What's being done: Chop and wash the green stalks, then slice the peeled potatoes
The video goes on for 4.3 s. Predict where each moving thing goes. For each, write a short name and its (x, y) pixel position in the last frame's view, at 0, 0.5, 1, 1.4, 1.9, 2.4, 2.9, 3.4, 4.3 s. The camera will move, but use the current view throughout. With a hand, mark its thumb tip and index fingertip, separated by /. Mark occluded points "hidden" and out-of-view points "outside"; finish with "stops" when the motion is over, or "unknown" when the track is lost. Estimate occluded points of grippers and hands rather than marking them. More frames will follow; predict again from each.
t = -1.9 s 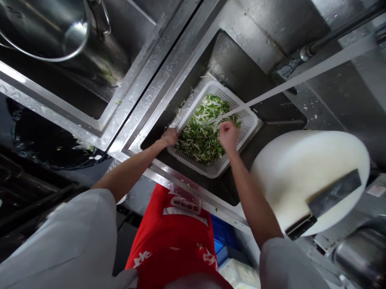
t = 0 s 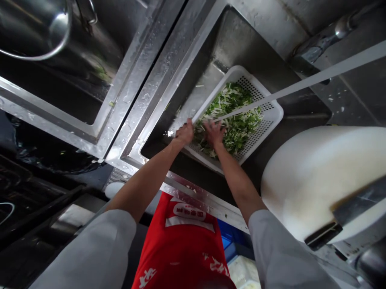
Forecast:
chopped green stalks: (233, 119) (230, 122) (232, 121) (229, 122) (228, 123) (230, 119) (223, 123) stops
right hand: (202, 132)/(205, 121) (218, 113)/(228, 104) (212, 121)/(221, 113) (222, 130)/(233, 125) (215, 134)/(220, 126) (213, 135)/(219, 128) (225, 111)/(230, 104) (236, 118)/(246, 113) (223, 120)/(227, 116)

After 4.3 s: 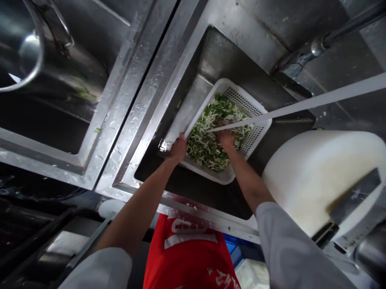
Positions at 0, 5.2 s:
white perforated plastic basket: (223, 132) (103, 164)
chopped green stalks: (216, 133) (105, 160)
left hand: (185, 140)/(185, 138) (85, 265)/(95, 252)
right hand: (215, 129)/(219, 124) (155, 198)/(156, 199)

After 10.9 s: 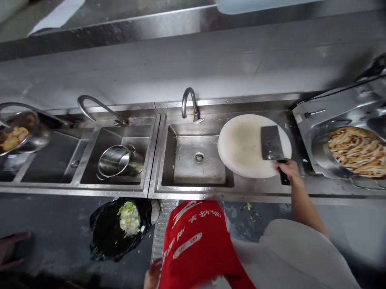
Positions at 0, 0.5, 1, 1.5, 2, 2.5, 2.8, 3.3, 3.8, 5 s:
black-handled cleaver: hidden (257, 159) (255, 141) (258, 142) stops
dark round drain cover: (199, 157) (199, 157) (199, 157) (199, 157) (187, 157) (171, 159) stops

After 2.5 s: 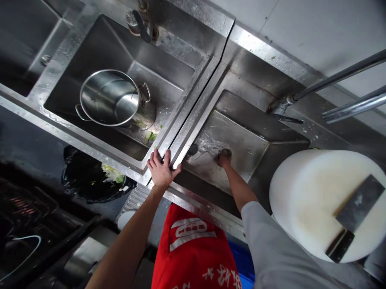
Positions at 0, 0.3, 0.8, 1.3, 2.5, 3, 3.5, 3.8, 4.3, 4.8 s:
curved steel faucet: (344, 75) (344, 75) (344, 75) (344, 75) (344, 75) (344, 75) (344, 75) outside outside (278, 108)
small metal drain strainer: (225, 154) (225, 154) (224, 154) (230, 157) (226, 156) (246, 168) (218, 147) stops
right hand: (216, 157)/(219, 155) (218, 159)/(220, 157) (217, 158)/(220, 157) (235, 154)/(234, 155) (222, 159)/(226, 152) (241, 167)/(251, 166) (301, 117)/(298, 113) (309, 116)/(302, 109) (317, 7)/(307, 20) (252, 90)/(246, 94)

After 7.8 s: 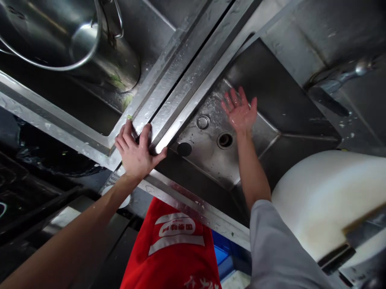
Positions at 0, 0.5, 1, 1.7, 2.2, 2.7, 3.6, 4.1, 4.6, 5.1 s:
dark round drain cover: (184, 149) (184, 149) (184, 149) (184, 149) (204, 154) (244, 126) (254, 124) stops
small metal drain strainer: (203, 122) (203, 122) (201, 124) (199, 119) (184, 147) (184, 147) (232, 130) (234, 137) (234, 137) (227, 139)
right hand: (252, 95)/(238, 89) outside (189, 137)/(187, 131) (195, 127)/(204, 116) (199, 157)/(199, 147) (236, 123)/(245, 119) (223, 134)/(230, 124) (182, 150)/(180, 145) (222, 162)/(220, 157) (219, 142)/(224, 135)

